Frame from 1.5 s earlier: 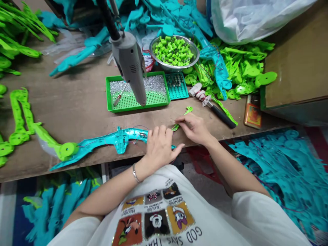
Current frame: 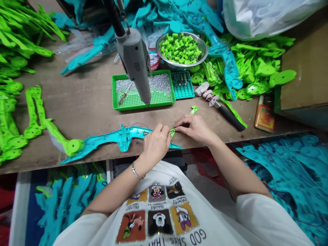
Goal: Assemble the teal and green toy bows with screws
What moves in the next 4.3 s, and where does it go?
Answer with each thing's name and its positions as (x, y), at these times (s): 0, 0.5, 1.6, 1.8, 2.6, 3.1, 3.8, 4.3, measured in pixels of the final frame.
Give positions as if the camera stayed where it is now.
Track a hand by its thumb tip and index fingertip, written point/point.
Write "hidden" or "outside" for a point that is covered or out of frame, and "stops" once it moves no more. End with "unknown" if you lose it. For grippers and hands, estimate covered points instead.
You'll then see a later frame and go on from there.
green bow limb base half: (174, 131) (174, 130) (183, 120) (184, 119) (183, 120) (184, 119) (176, 123) (166, 127)
left hand: (169, 132)/(167, 134) (166, 131)/(167, 133) (152, 132)/(152, 135) (153, 132)/(153, 134) (146, 136)/(147, 140) (147, 132)/(150, 134) (140, 130)/(140, 130) (136, 124)/(139, 123)
right hand: (175, 127)/(175, 128) (175, 128)/(175, 128) (175, 131)/(166, 135) (174, 131)/(165, 135) (172, 133)/(157, 135) (171, 133)/(155, 135) (158, 140)/(144, 135) (231, 85)/(220, 79)

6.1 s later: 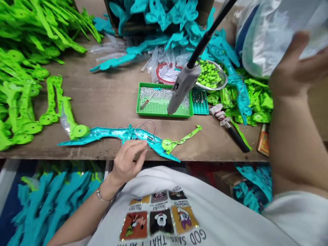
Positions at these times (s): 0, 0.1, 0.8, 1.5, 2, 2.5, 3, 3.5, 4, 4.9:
translucent plastic limb insert: hidden hidden (191, 137) (191, 138) (187, 142) stops
left hand: (145, 150)/(149, 145) (155, 155)/(159, 147) (176, 162)/(175, 138) (176, 158)/(178, 142) (174, 153)/(178, 145) (175, 153)/(179, 144) (174, 153)/(178, 142) (174, 154)/(176, 139) (172, 152)/(178, 145) (156, 153)/(168, 153)

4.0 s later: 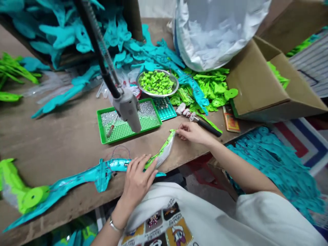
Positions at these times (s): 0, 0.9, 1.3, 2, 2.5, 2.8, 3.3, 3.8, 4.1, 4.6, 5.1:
green bow limb cover half: hidden hidden hidden hidden hidden (312, 60) (172, 149) (165, 170) (163, 158) (164, 148) (165, 145)
left hand: (154, 169)/(157, 159) (137, 180)/(144, 177) (140, 173)/(148, 172) (140, 172)/(149, 169) (137, 172)/(147, 170) (131, 172)/(139, 170) (173, 179)/(178, 165) (166, 189)/(160, 185) (159, 173)/(157, 160) (159, 162)/(159, 152) (162, 166)/(160, 149)
right hand: (174, 131)/(180, 133) (263, 57)/(273, 56) (260, 77)/(260, 76) unknown

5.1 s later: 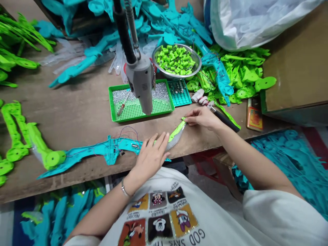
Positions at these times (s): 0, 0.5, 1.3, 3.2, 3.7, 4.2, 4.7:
green bow limb cover half: (176, 131) (176, 132) (175, 134) (162, 134) stops
grey electric screwdriver: (142, 82) (142, 82) (142, 82) (134, 69) (135, 101) (137, 137) (146, 74)
left hand: (168, 152)/(168, 135) (167, 150)/(170, 135) (168, 151)/(169, 135) (145, 152)/(145, 143) (146, 153)/(145, 144) (147, 153)/(146, 143) (148, 153)/(147, 142)
right hand: (180, 121)/(184, 118) (179, 121)/(182, 118) (171, 118)/(176, 123) (119, 81)/(129, 82) unknown

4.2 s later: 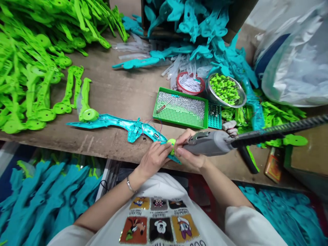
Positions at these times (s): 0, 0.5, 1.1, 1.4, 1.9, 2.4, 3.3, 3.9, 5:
translucent plastic limb insert: (188, 151) (188, 151) (188, 151) (188, 151) (188, 151) (188, 151) (188, 151) (188, 151) (202, 145)
green bow limb cover half: (172, 144) (172, 144) (172, 144) (172, 144) (172, 144) (172, 144) (172, 144) (172, 144) (201, 144)
grey electric screwdriver: (209, 143) (218, 96) (231, 96) (259, 141) (229, 136) (225, 97) (286, 128) (254, 127) (222, 107)
left hand: (171, 157)/(175, 148) (170, 157)/(176, 147) (175, 159)/(178, 147) (177, 160)/(178, 147) (178, 161)/(178, 148) (176, 160)/(178, 147) (175, 159)/(177, 147) (175, 158)/(177, 147) (140, 147)/(140, 144)
right hand: (178, 149)/(180, 140) (194, 93)/(195, 95) (200, 96)/(203, 94) (215, 135)/(220, 128) (197, 137)/(199, 134) (199, 95)/(201, 94) (236, 118)/(240, 114) (224, 124)/(225, 123) (173, 154)/(177, 145)

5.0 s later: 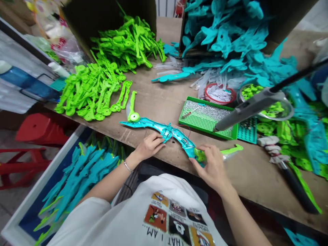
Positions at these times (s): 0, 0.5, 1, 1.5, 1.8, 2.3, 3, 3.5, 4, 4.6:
teal bow body with wires: (167, 132) (189, 153) stops
translucent plastic limb insert: (229, 156) (253, 161) (252, 164) (252, 167) stops
green bow limb cover half: (227, 152) (249, 158) (248, 160) (249, 162) stops
teal bow cover half: (188, 72) (188, 72) (188, 72) (188, 72) (188, 72) (202, 64) (160, 100) (178, 109) stops
small green plug with spring: hidden hidden hidden hidden hidden hidden hidden (286, 118) (190, 156) (188, 155)
left hand: (164, 145)/(165, 142) (185, 157)/(191, 147) (184, 153)/(183, 147) (186, 143)/(187, 137) (184, 82)/(188, 66) (183, 77)/(185, 67) (165, 103)/(165, 106) (177, 102)/(182, 111) (178, 102)/(181, 114) (181, 100)/(179, 114)
right hand: (195, 157)/(200, 149) (221, 173)/(222, 169) (207, 154)/(205, 154) (207, 155)/(205, 155) (215, 155)/(215, 155) (285, 108)/(279, 104) (255, 97)/(250, 96) (280, 117)/(277, 113) (199, 158)/(188, 156) (196, 157)/(185, 155)

